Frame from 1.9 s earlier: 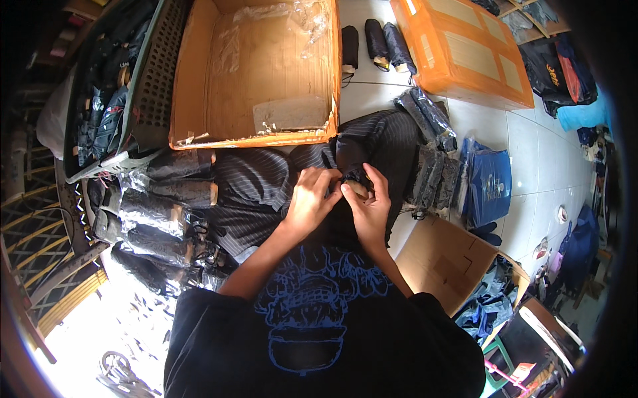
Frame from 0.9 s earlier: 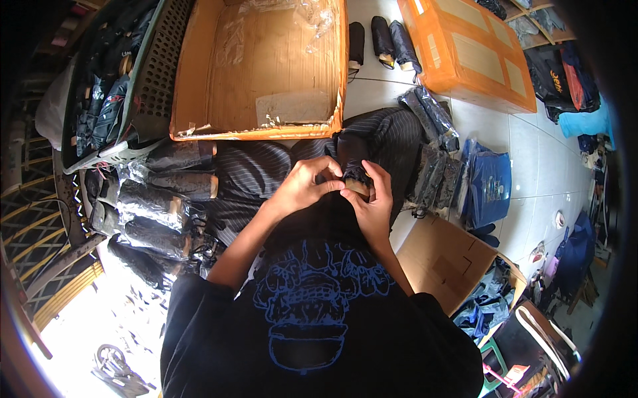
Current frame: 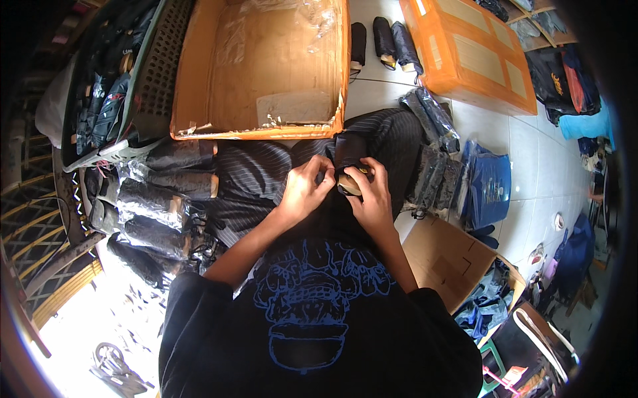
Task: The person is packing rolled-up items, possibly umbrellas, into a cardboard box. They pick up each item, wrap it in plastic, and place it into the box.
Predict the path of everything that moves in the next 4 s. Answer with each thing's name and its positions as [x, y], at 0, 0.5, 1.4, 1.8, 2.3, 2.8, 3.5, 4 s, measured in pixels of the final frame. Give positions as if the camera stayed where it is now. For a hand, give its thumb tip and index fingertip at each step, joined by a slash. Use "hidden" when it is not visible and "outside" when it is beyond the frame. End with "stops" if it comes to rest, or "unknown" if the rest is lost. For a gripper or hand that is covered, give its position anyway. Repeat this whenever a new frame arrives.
black folded umbrella: [349, 163] [346, 165] [338, 164] [334, 163] [340, 167] [360, 166] [323, 141] [351, 128]
left hand: [331, 174]/[326, 169] [330, 183]/[329, 178] [328, 180]/[324, 172] [320, 173]/[320, 169] [335, 193]/[340, 185] [359, 220]/[359, 207] [343, 164]/[333, 144] [349, 150]/[334, 122]
right hand: [349, 192]/[348, 169] [349, 195]/[345, 174] [339, 193]/[347, 176] [339, 192]/[342, 177] [347, 188]/[350, 167] [355, 201]/[363, 172] [323, 201]/[331, 179] [347, 151]/[357, 122]

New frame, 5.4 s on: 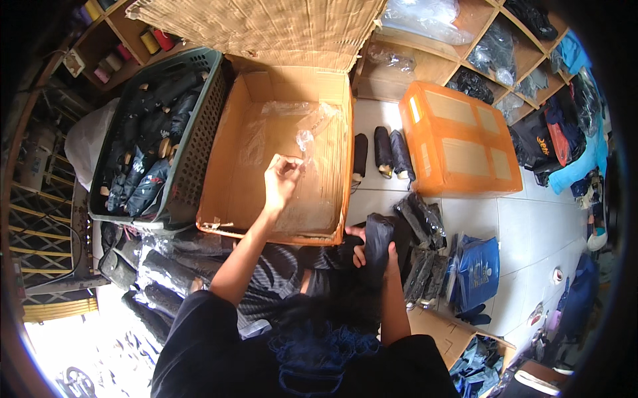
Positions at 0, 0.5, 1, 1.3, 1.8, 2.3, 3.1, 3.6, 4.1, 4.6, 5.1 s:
black folded umbrella: [378, 249] [352, 264] [338, 286] [352, 286] [340, 281] [335, 285] [348, 289] [345, 282] [351, 278] [350, 273] [338, 283]
clear plastic sleeve: [310, 136] [308, 240] [294, 257] [294, 270] [294, 277] [298, 263] [299, 245] [307, 233] [301, 243] [305, 242] [316, 240]
left hand: [301, 170]/[299, 166] [290, 234]/[285, 233] [282, 220]/[268, 221] [304, 237]/[298, 229] [304, 240]/[302, 233] [299, 246]/[295, 242] [292, 249]/[288, 249] [322, 277]/[319, 267] [296, 257]/[294, 258] [299, 271]/[297, 263] [313, 270]/[314, 266]
right hand: [398, 245]/[363, 234] [362, 273]/[329, 246] [334, 305]/[321, 267] [353, 304]/[330, 263] [347, 287]/[319, 257] [336, 288]/[316, 267] [358, 289]/[321, 270] [360, 277]/[319, 261] [365, 265]/[326, 262] [356, 260]/[331, 252] [331, 299]/[342, 253]

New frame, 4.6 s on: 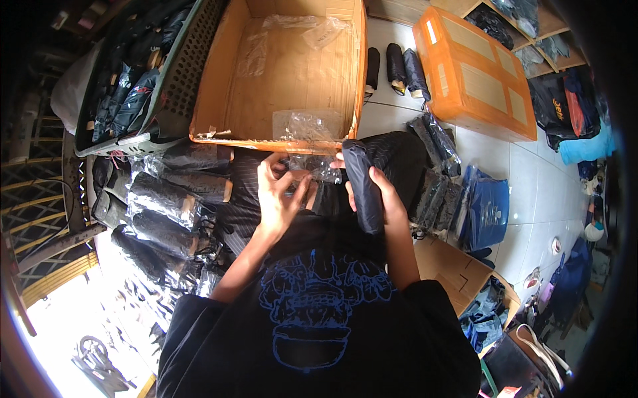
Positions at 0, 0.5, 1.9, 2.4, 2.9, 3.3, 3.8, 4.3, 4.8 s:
black folded umbrella: [363, 186] [349, 197] [330, 167] [315, 153] [345, 155] [422, 140] [433, 142] stops
clear plastic sleeve: [312, 149] [325, 147] [326, 148] [313, 151] [345, 155] [422, 140] [433, 142] stops
clear plastic sleeve: [252, 55] [252, 55] [252, 55] [252, 55] [252, 55] [252, 55] [252, 55] [252, 55] [276, 76]
left hand: [305, 181]/[304, 170] [322, 178]/[323, 173] [334, 196]/[321, 169] [330, 176]/[318, 155] [351, 176]/[341, 158] [355, 184]/[359, 175] [329, 176]/[335, 173] [283, 76]/[283, 77] [275, 95]/[262, 84]
right hand: [373, 166]/[343, 160] [343, 212]/[356, 160] [333, 200]/[338, 175] [319, 210]/[344, 181] [351, 215]/[355, 186] [428, 155]/[430, 146] [446, 160]/[453, 157] [377, 87]/[388, 86] [367, 95]/[374, 100]

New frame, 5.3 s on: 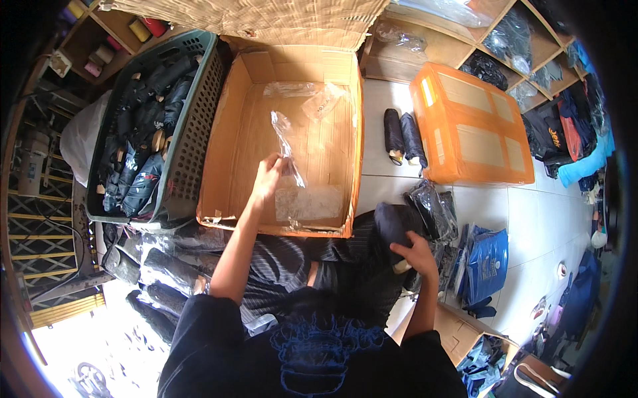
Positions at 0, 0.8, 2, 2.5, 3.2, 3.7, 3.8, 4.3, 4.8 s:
black folded umbrella: [394, 235] hidden [386, 293] [386, 293] [386, 293] [386, 293] [386, 293] [386, 259] [387, 268]
clear plastic sleeve: [287, 149] [348, 256] [314, 292] [319, 283] [328, 284] [332, 284] [337, 280] [324, 245] [316, 233]
left hand: [285, 159]/[292, 161] [319, 268]/[323, 262] [319, 254]/[317, 246] [321, 246]/[320, 236] [314, 239]/[310, 230] [326, 251]/[329, 253] [330, 262]/[331, 263] [311, 246]/[311, 245] [320, 261]/[315, 240]
right hand: [393, 244]/[401, 235] [362, 243]/[365, 242] [335, 257]/[339, 245] [360, 236]/[364, 228] [345, 250]/[339, 244] [366, 236]/[364, 237] [376, 231]/[371, 232] [394, 233]/[404, 224] [387, 265]/[387, 252]

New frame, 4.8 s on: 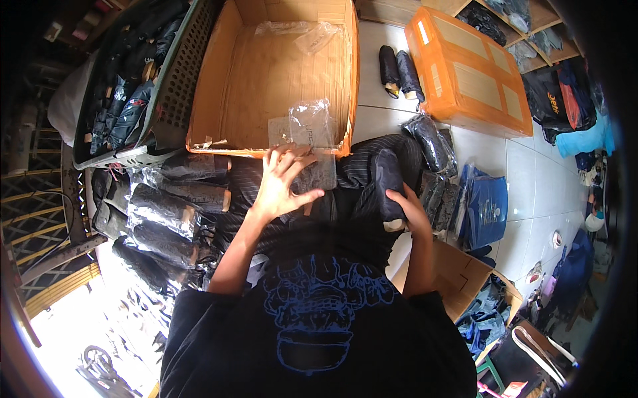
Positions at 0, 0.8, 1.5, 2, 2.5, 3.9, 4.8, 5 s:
black folded umbrella: [390, 187] [347, 215] [348, 210] [348, 199] [349, 190] [338, 153] [386, 157] [432, 133]
clear plastic sleeve: [312, 146] [313, 130] [311, 136] [287, 128] [288, 120] [336, 153] [384, 157] [431, 133]
left hand: [318, 182]/[311, 159] [313, 177]/[311, 162] [317, 178]/[310, 175] [319, 181]/[314, 178] [325, 176]/[319, 168] [349, 206]/[350, 195] [364, 183]/[363, 173] [347, 188]/[352, 183]
right hand: [387, 193]/[386, 182] [356, 229]/[341, 207] [352, 224]/[342, 202] [345, 216]/[351, 193] [340, 209]/[350, 184] [345, 190]/[356, 173] [383, 172]/[392, 151] [426, 148]/[436, 135]

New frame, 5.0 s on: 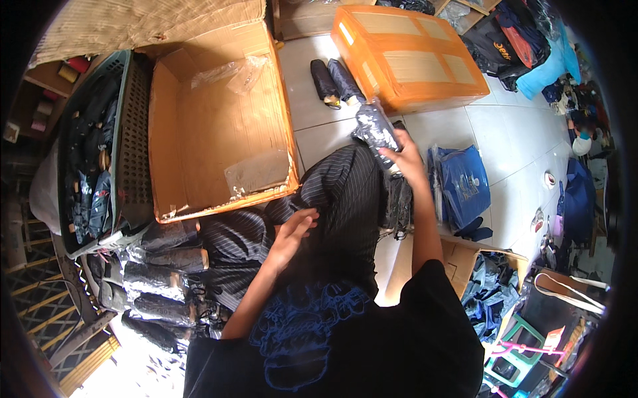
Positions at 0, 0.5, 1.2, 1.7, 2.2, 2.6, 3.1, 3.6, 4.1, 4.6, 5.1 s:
black folded umbrella: [379, 134] [392, 133] stops
black folded umbrella: [324, 83] [324, 83] [324, 83] [320, 116] [326, 127] [308, 142] [292, 163] [282, 166] [278, 169] [285, 168] [290, 149]
clear plastic sleeve: [379, 134] [392, 133] stops
clear plastic sleeve: [247, 75] [247, 75] [247, 75] [242, 89] [241, 116] [234, 131] stops
left hand: [308, 217]/[314, 210] [301, 223]/[308, 219] [241, 128]/[250, 128] [249, 118]/[243, 101] [250, 138]/[244, 132] [290, 182]/[290, 171] [280, 207]/[276, 198] [283, 212]/[278, 204] [280, 210]/[278, 213] [283, 219]/[280, 222] [281, 219]/[277, 215]
right hand: [379, 151]/[386, 133] [399, 137]/[403, 128] [319, 104]/[320, 88] [318, 131]/[324, 118] [320, 126]/[319, 126] [317, 140]/[309, 138] [298, 162]/[298, 148] [287, 181]/[293, 150] [302, 215]/[289, 156] [310, 221]/[297, 157] [296, 221]/[305, 151]

